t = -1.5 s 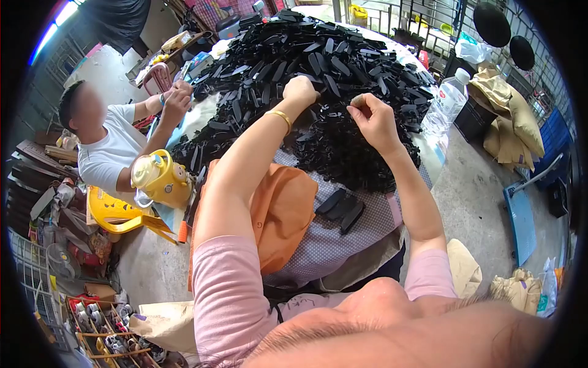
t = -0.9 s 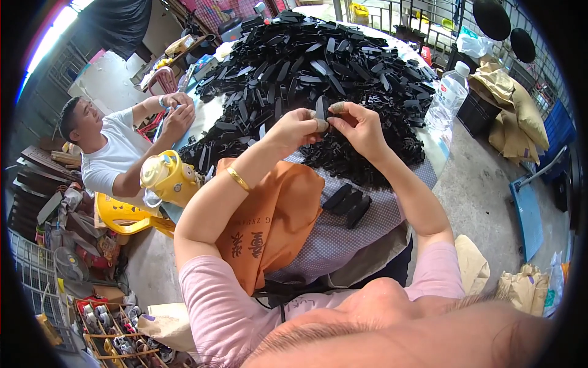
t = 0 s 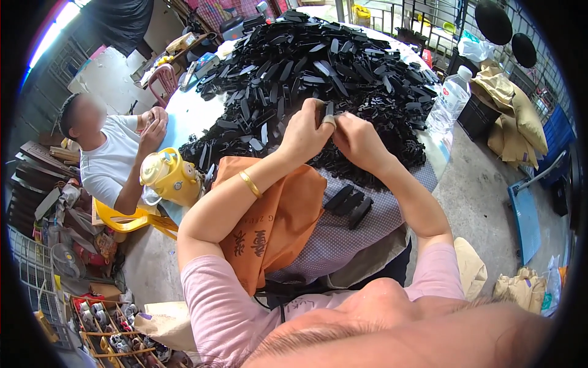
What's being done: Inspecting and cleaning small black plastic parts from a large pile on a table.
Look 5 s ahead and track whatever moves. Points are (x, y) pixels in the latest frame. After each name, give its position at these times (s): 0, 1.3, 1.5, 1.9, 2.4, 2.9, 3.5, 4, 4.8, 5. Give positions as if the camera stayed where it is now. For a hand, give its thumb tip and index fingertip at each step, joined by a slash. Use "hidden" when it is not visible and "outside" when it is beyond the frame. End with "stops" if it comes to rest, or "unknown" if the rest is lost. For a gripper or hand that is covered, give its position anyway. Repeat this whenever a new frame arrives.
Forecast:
black oblong plastic part: (329, 112) (344, 206) (344, 206) (344, 206) hidden hidden hidden hidden hidden hidden
black oblong plastic part: hidden hidden hidden (314, 104) (324, 121) (331, 127) (320, 117) (351, 194) stops
black oblong plastic part: hidden hidden hidden hidden hidden hidden hidden hidden (318, 105) (314, 117)
left hand: (329, 118)/(318, 106) (315, 85)/(314, 79) (316, 87)/(313, 82) (317, 95)/(316, 97) (321, 107)/(329, 110) (328, 111)/(329, 113) (322, 110)/(311, 110) (350, 186)/(342, 177) (320, 99)/(320, 99) (318, 111)/(322, 108)
right hand: (336, 131)/(336, 125) (361, 111)/(361, 105) (361, 106)/(361, 100) (349, 113)/(345, 102) (336, 121)/(334, 112) (339, 126)/(340, 119) (326, 146)/(324, 134) (372, 113)/(374, 105) (369, 107)/(369, 104) (359, 106)/(355, 95)

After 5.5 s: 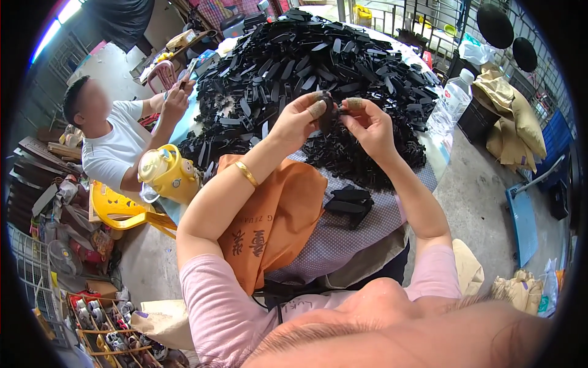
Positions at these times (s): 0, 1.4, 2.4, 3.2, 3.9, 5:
black oblong plastic part: (326, 113) (330, 120) (318, 115) (351, 198) hidden hidden
black oblong plastic part: hidden hidden hidden (324, 97) (331, 115) (328, 120)
left hand: (322, 104)/(327, 97) (331, 113)/(333, 112) (319, 101)/(310, 103) (321, 97)/(308, 91) (324, 102)/(335, 105) (328, 109)/(316, 114)
right hand: (342, 119)/(342, 105) (342, 124)/(338, 109) (328, 146)/(326, 127) (374, 108)/(373, 102) (345, 116)/(343, 106) (333, 137)/(336, 133)

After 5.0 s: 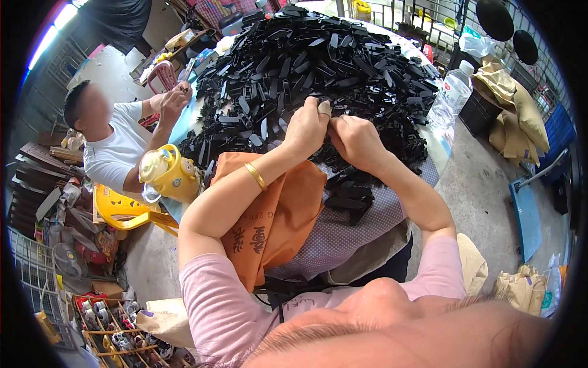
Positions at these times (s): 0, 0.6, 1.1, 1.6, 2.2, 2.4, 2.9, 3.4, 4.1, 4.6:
black oblong plastic part: (326, 115) (354, 193) hidden hidden hidden hidden hidden hidden hidden hidden
black oblong plastic part: hidden hidden hidden (330, 109) (332, 117) (330, 117) (332, 116) (333, 123) (322, 118) hidden
left hand: (326, 104)/(315, 109) (356, 169)/(346, 163) (305, 105)/(298, 102) (326, 95)/(331, 93) (323, 102)/(328, 103) (324, 103)/(329, 104) (324, 101)/(330, 101) (333, 108)/(329, 109) (324, 99)/(317, 104) (364, 162)/(349, 163)
right hand: (333, 132)/(335, 128) (382, 113)/(378, 108) (364, 100)/(363, 91) (344, 116)/(343, 114) (347, 119)/(348, 111) (344, 122)/(346, 113) (345, 118)/(350, 110) (339, 127)/(339, 117) (325, 147)/(328, 139) (375, 113)/(383, 107)

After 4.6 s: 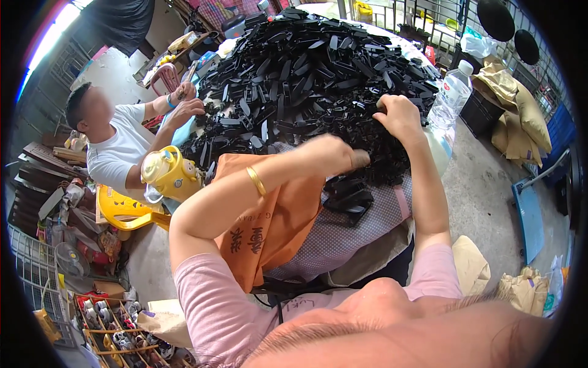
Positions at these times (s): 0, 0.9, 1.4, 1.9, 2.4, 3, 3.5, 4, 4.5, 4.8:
black oblong plastic part: hidden (330, 111) (330, 121) (320, 119) hidden hidden hidden hidden hidden hidden
black oblong plastic part: hidden hidden hidden hidden hidden (310, 118) (330, 117) (329, 119) (328, 125) (319, 123)
left hand: (363, 164)/(348, 165) (322, 99)/(331, 98) (330, 104)/(330, 115) (322, 95)/(318, 107) (341, 147)/(326, 153) (312, 119)/(314, 115) (323, 110)/(330, 105) (325, 111)/(330, 105) (329, 109)/(323, 112) (320, 102)/(315, 106)
right hand: (374, 114)/(382, 108) (341, 113)/(340, 103) (338, 127)/(340, 120) (322, 145)/(329, 137) (351, 149)/(351, 144) (343, 148)/(340, 141) (343, 113)/(337, 107) (339, 117)/(339, 109) (337, 130)/(340, 127) (322, 141)/(330, 134)

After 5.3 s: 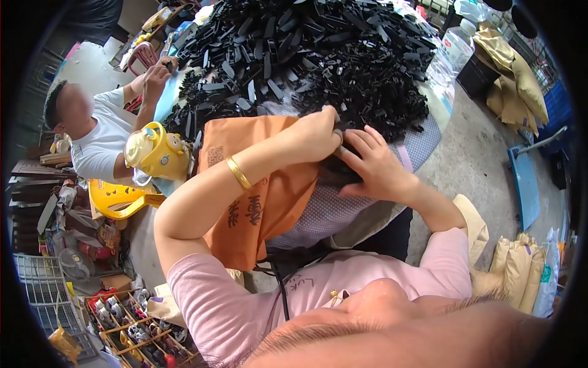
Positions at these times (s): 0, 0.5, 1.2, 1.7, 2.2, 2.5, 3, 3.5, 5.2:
bunch of assembled black plastic parts: (342, 163) (358, 174) (379, 204) hidden hidden hidden hidden hidden hidden
left hand: (336, 133)/(328, 122) (340, 154)/(328, 139) (362, 208)/(353, 184) (369, 230)/(376, 214) (272, 75)/(275, 67) (290, 81)/(298, 74) (303, 69)/(310, 63) (317, 88)/(308, 76) (326, 91)/(309, 84)
right hand: (341, 188)/(336, 153) (358, 193)/(358, 169) (378, 230)/(380, 216) (371, 214)/(375, 209) (362, 151)/(362, 132) (338, 101)/(341, 93) (319, 74)/(315, 63) (327, 81)/(321, 68) (346, 103)/(336, 95)

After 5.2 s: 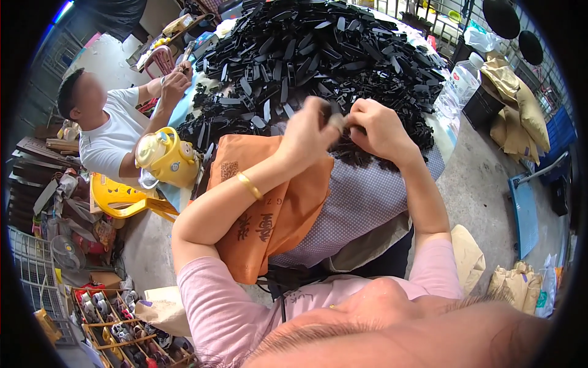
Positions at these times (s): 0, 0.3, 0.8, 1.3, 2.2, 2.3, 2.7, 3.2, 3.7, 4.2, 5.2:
black oblong plastic part: (329, 114) (345, 195) stops
black oblong plastic part: hidden hidden hidden (319, 90) (339, 95) (340, 96) (339, 106) (336, 105) (334, 116) (354, 162) (353, 176)
small black plastic clip: hidden hidden hidden (353, 93) (350, 93) (351, 93) (347, 104) hidden hidden hidden hidden
left hand: (339, 118)/(324, 110) (354, 167)/(343, 161) (321, 119)/(315, 112) (320, 91)/(318, 85) (335, 83)/(341, 75) (335, 82)/(343, 78) (342, 90)/(343, 86) (339, 86)/(329, 85) (328, 91)/(342, 101) (344, 169)/(354, 154) (287, 101)/(291, 87)
right hand: (357, 131)/(348, 123) (345, 146)/(348, 139) (352, 109)/(347, 98) (351, 100)/(351, 85) (354, 100)/(353, 92) (354, 102)/(356, 94) (349, 113)/(351, 105) (342, 120)/(344, 114) (342, 152)/(336, 133) (335, 104)/(332, 91) (336, 116)/(334, 113)

